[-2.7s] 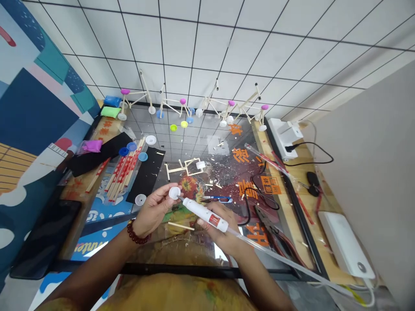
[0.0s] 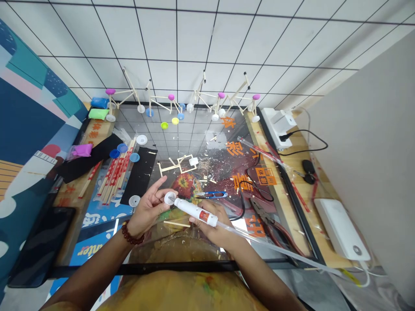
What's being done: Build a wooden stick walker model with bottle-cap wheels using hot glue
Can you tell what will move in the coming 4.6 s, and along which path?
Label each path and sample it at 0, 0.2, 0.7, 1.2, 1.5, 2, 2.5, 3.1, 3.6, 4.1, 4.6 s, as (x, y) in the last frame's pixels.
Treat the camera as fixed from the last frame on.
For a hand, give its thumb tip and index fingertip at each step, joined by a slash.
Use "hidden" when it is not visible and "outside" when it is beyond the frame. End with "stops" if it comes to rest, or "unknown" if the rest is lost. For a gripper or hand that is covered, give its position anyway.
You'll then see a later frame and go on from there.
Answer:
white hot glue gun: (196, 212) (195, 212) (197, 212) (206, 210) (211, 203) (197, 211) stops
white bottle cap: (170, 199) (169, 199) (170, 199) (168, 196) (161, 193) (166, 195) (168, 197) stops
left hand: (171, 204)/(167, 177) (171, 203)/(167, 177) (170, 203)/(167, 178) (169, 202)/(169, 188) (165, 197)/(164, 184) (167, 198)/(167, 192) (168, 199)/(170, 193) (168, 200)/(170, 194) (168, 201)/(171, 195) stops
right hand: (191, 217)/(196, 216) (191, 217)/(196, 217) (192, 216)/(197, 217) (196, 215)/(199, 214) (201, 207)/(205, 212) (192, 215)/(198, 216) (191, 215)/(196, 218) (191, 215)/(198, 218) (194, 215)/(199, 219) (195, 215)/(200, 220) (198, 215)/(202, 222)

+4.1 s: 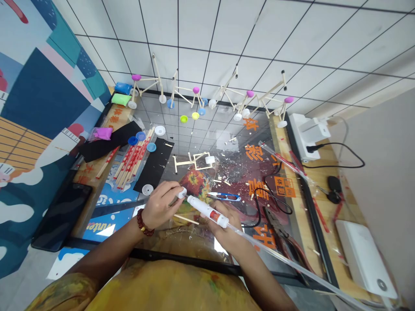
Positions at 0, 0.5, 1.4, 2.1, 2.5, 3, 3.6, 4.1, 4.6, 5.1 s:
white hot glue gun: (207, 211) (207, 211) (207, 212) (207, 211) (213, 212) (225, 208) (214, 216) (210, 214) stops
left hand: (181, 196)/(186, 191) (180, 197)/(187, 191) (181, 198)/(186, 192) (179, 197)/(185, 191) (181, 192)/(181, 186) (179, 191)/(176, 174) (180, 189)/(182, 190) (182, 191)/(183, 189) (186, 194)/(185, 188) (188, 197)/(187, 186)
right hand: (206, 213)/(211, 219) (209, 214)/(214, 221) (210, 214)/(214, 221) (210, 214)/(213, 220) (211, 212)/(216, 220) (216, 206)/(221, 215) (215, 214)/(215, 219) (213, 213)/(213, 217) stops

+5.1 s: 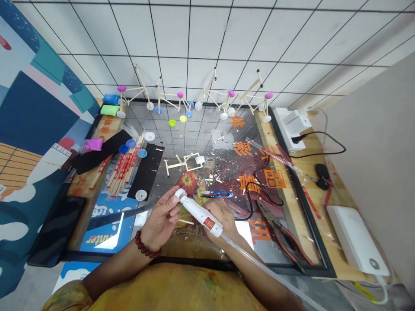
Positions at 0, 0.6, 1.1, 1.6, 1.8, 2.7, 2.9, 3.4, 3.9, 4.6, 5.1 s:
white hot glue gun: (201, 215) (205, 219) (253, 152) (240, 150) (244, 153) (249, 147) (243, 150) (242, 149) (239, 156) (244, 149) (249, 149)
white bottle cap: (180, 194) (170, 190) (156, 186) (158, 182) (158, 183) (155, 184) (155, 185) (156, 184) (154, 182) (141, 175) (137, 177)
left hand: (178, 198)/(178, 188) (167, 193)/(164, 180) (159, 193)/(138, 166) (162, 188)/(142, 162) (162, 189)/(143, 164) (158, 190)/(139, 165) (159, 190)/(137, 166) (159, 190)/(139, 166) (157, 188)/(138, 165) (146, 182)/(122, 161) (145, 183)/(118, 161)
right hand: (203, 212)/(204, 217) (205, 215)/(201, 215) (243, 157)/(241, 155) (234, 162)/(240, 158) (238, 166)/(245, 164) (237, 150)/(245, 152) (231, 157)/(246, 159) (235, 167)/(244, 162) (243, 163)/(246, 158) (244, 169)/(252, 159) (181, 228)/(183, 218)

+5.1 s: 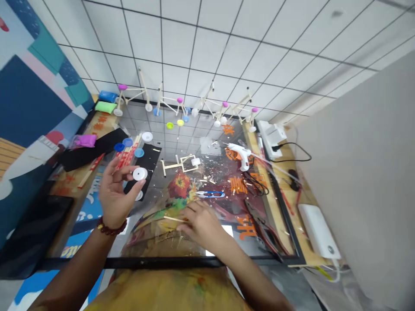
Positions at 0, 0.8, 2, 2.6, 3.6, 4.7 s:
white bottle cap: (140, 174) (180, 184) (184, 193) (183, 194) (179, 201) hidden
short wooden stick: (176, 219) (193, 193) (196, 197) (195, 197) (208, 187) (176, 194)
left hand: (147, 179)/(122, 156) (177, 185)/(177, 185) (186, 201)/(181, 179) (186, 203)/(183, 189) (178, 204)/(179, 193) (178, 192)/(180, 188)
right hand: (179, 226)/(181, 216) (195, 198)/(193, 198) (196, 199)/(193, 197) (198, 198)/(193, 198) (206, 194)/(206, 197) unknown

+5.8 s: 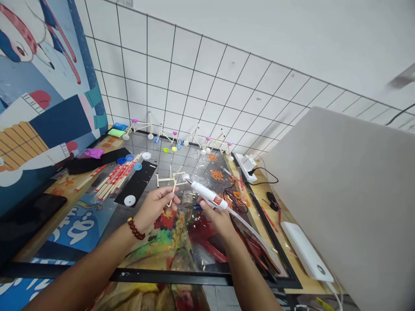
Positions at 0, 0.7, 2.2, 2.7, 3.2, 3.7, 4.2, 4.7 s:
white hot glue gun: (209, 195) (204, 200) (204, 201) stops
left hand: (180, 194)/(180, 191) (182, 197)/(182, 195) (179, 196)/(178, 194) (177, 195)/(173, 194) stops
right hand: (200, 203)/(200, 201) (197, 207)/(200, 210) (198, 209)/(204, 214) (197, 208)/(203, 214) (197, 209)/(205, 215) (197, 207)/(204, 212) (197, 207)/(206, 214) (197, 206)/(207, 215)

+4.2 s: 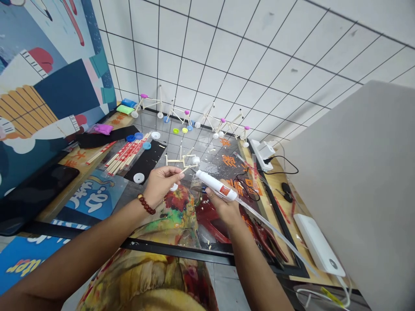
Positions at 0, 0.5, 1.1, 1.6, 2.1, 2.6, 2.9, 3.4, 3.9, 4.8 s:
white hot glue gun: (217, 186) (216, 185) (216, 186) (223, 182) (234, 158) (222, 156) stops
white bottle cap: (174, 187) (174, 187) (174, 187) (174, 187) (174, 187) (174, 187) (174, 187) (174, 187) (174, 187) (180, 167)
short wooden stick: (182, 172) (181, 172) (180, 171) (179, 170) (181, 168) (180, 167) (182, 169) (181, 169) (207, 163) (203, 169)
left hand: (187, 174)/(182, 174) (187, 175)/(183, 175) (185, 173)/(182, 174) (184, 172)/(182, 173) (185, 172)/(183, 173) (185, 170)/(182, 171) (186, 171)/(184, 171) (183, 171)/(181, 168) (169, 160)/(167, 153) (182, 173)/(180, 163)
right hand: (207, 188)/(216, 197) (207, 188)/(217, 197) (207, 188)/(217, 197) (213, 187)/(214, 189) (228, 161)/(227, 158) (216, 163)/(220, 162) (217, 174)/(224, 167) (178, 181)/(179, 175) (209, 172)/(207, 171) (214, 175)/(208, 173)

